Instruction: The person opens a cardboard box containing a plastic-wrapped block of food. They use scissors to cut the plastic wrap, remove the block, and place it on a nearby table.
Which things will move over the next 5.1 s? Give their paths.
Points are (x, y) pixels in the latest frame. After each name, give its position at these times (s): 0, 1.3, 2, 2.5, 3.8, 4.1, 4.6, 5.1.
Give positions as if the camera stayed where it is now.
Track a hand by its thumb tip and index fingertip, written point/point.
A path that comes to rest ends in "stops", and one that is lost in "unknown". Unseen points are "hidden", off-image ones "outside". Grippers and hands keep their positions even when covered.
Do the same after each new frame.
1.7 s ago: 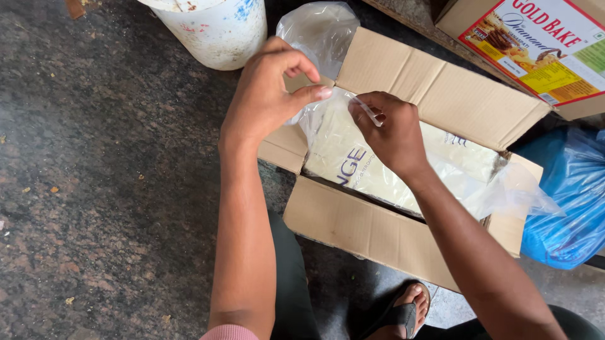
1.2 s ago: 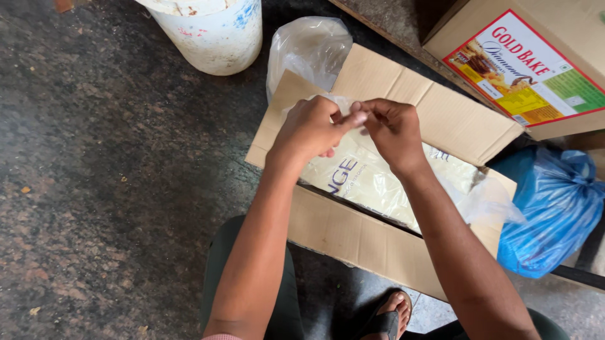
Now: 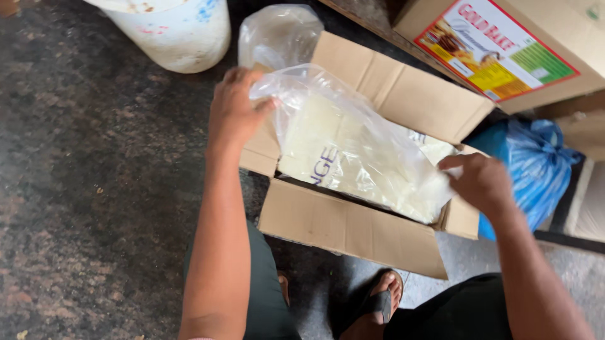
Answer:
clear plastic wrap: (354, 137) (390, 124) (382, 126) (373, 138) (387, 155) (389, 141) stops
left hand: (280, 95)/(256, 61) (265, 56)/(268, 59) (241, 47)/(244, 47) (289, 89)/(285, 79) (278, 113)/(276, 109) (276, 184)/(274, 183) outside unknown
right hand: (445, 167)/(450, 149) (560, 140)/(554, 139) (500, 124)/(506, 114) (483, 131)/(490, 118) (441, 153)/(438, 143) (444, 200)/(440, 191) outside unknown

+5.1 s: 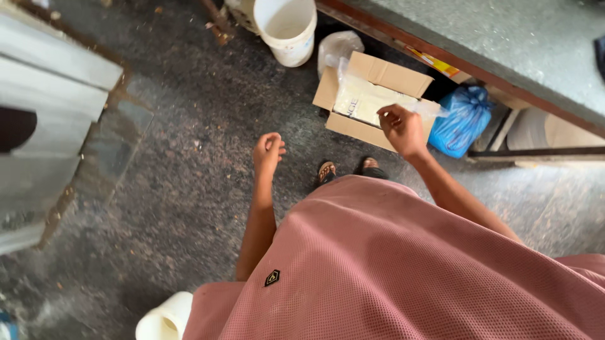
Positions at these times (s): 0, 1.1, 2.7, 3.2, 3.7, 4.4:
left hand: (278, 138)/(278, 136) (243, 195)/(241, 193) outside outside outside outside
right hand: (382, 119)/(380, 114) (286, 139)/(281, 136) outside outside unknown

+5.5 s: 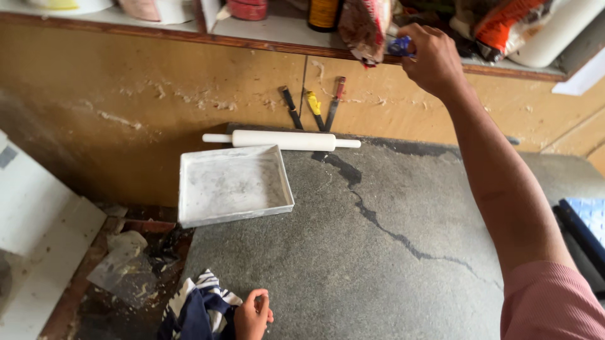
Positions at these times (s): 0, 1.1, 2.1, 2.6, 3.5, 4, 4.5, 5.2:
blue-handled scissors: (397, 44) (362, 304) outside outside outside outside outside outside
left hand: (268, 296)/(270, 295) outside outside outside outside outside outside outside
right hand: (406, 58)/(402, 36) (394, 305)/(383, 298) outside outside outside outside outside outside

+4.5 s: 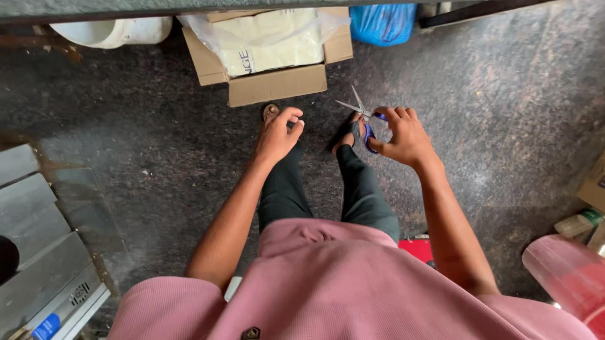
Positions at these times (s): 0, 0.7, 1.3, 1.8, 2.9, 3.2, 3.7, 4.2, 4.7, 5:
clear plastic wrap: (269, 38) (269, 38) (269, 38) (269, 38) (307, 61) (293, 61) (298, 74) stops
blue-handled scissors: (365, 114) (352, 71) (429, 31) (371, 19) (390, 40) (385, 43) (371, 46) (359, 47) (355, 48) (355, 49)
left hand: (300, 124)/(297, 115) (299, 116)/(295, 106) (361, 99)/(359, 83) (354, 78)/(342, 44) (353, 47)/(341, 34) (335, 48)/(332, 40) (343, 65)/(346, 64) (341, 63)/(345, 63) (333, 62)/(339, 59) (334, 62)/(338, 57)
right hand: (371, 144)/(375, 112) (348, 89)/(360, 63) (412, 43)/(437, 29) (369, 36)/(378, 13) (404, 55)/(400, 33) (406, 53)/(396, 33) (394, 46)/(372, 34) (372, 35)/(356, 37) stops

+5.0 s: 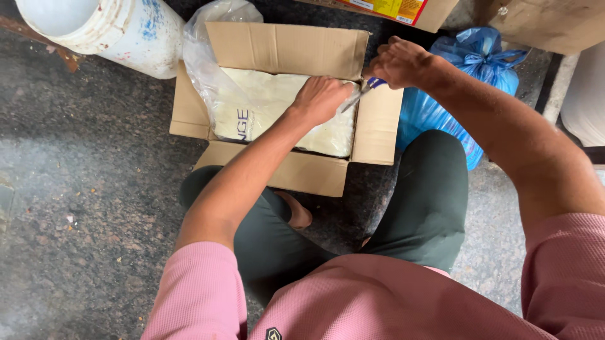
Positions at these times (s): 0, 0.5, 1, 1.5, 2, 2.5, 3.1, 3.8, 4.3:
clear plastic wrap: (269, 102) (277, 87) (284, 79) (286, 77) (284, 81) (283, 82) (285, 82) (283, 77) (285, 71)
blue-handled scissors: (365, 89) (391, 80) (399, 78) (409, 71) (403, 66) (398, 61) (387, 65) (388, 67) (397, 58)
left hand: (334, 98)/(341, 93) (343, 85)/(340, 83) (350, 77)/(349, 74) (355, 103)/(344, 88) (348, 77)/(343, 74) (352, 72)/(356, 66) (362, 76)/(368, 75) (363, 79)/(369, 74) (369, 82)/(359, 72)
right hand: (388, 79)/(366, 76) (421, 83)/(395, 66) (425, 83)/(405, 65) (435, 74)/(414, 56) (435, 68)/(409, 52) (426, 60)/(398, 48) (408, 59)/(377, 55) (408, 58)/(381, 56) (422, 48)/(387, 45)

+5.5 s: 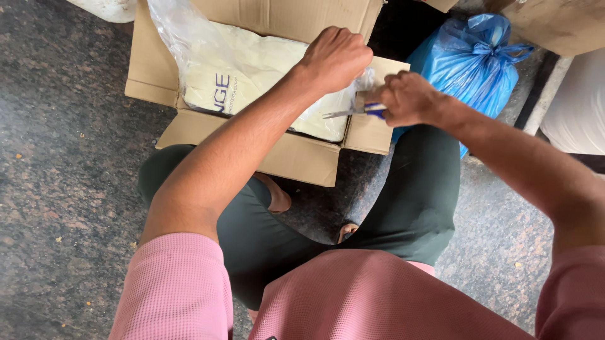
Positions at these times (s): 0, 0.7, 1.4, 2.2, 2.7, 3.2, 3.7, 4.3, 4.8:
clear plastic wrap: (260, 71) (260, 73) (265, 62) (274, 65) (275, 66) (256, 69) (270, 80) (233, 87) (209, 90)
blue-handled scissors: (361, 111) (354, 134) (357, 129) (354, 127) (348, 125) (293, 140) (259, 140) (205, 149) (146, 157)
left hand: (348, 63)/(345, 64) (324, 130)/(343, 55) (337, 83)/(347, 26) (356, 70)/(345, 66) (354, 67)/(347, 66) (353, 46)/(346, 40) (249, 66)/(240, 52) (209, 44)/(200, 43) (181, 28)/(182, 34)
right hand: (392, 111)/(364, 96) (365, 154)/(367, 131) (367, 151)/(366, 125) (369, 145)/(364, 123) (358, 134)/(352, 117) (303, 149)/(294, 128) (272, 150)/(263, 132) (209, 154)/(202, 136) (153, 182)/(156, 168)

